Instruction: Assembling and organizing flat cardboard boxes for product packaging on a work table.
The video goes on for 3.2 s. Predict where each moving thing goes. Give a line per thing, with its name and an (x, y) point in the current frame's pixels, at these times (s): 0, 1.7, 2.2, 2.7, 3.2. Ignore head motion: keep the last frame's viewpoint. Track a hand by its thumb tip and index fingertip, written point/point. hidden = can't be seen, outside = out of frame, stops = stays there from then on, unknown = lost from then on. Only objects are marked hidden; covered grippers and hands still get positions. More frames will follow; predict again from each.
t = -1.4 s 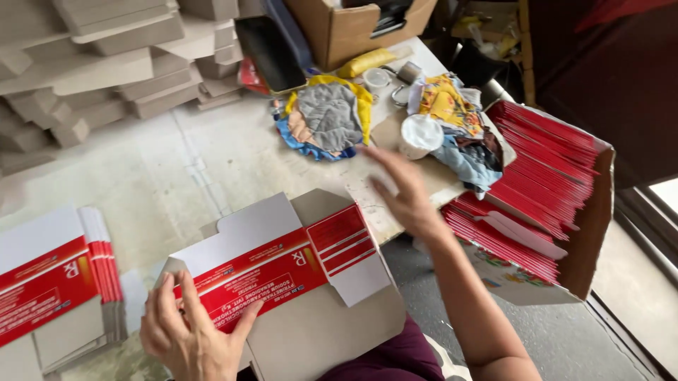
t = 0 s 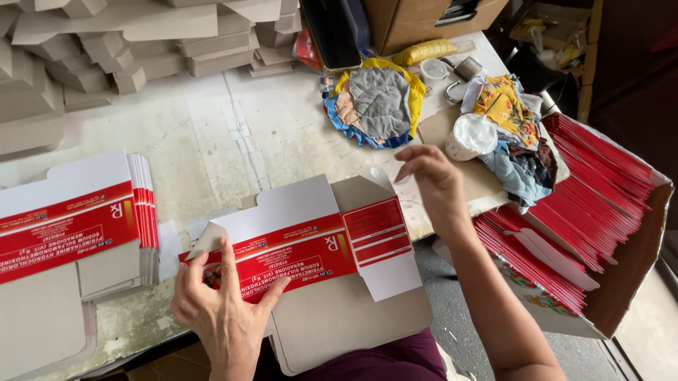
red and white flat cardboard box: (302, 259) (304, 267) (311, 285) (322, 300) (338, 292)
left hand: (285, 288)/(224, 247) outside/(319, 354) (272, 237)/(277, 186) (326, 273)/(309, 265) (331, 269)/(321, 262)
right hand: (411, 176)/(393, 177) (331, 224)/(355, 172) (384, 212)/(443, 165) (369, 291)/(346, 207) (318, 244)/(275, 185)

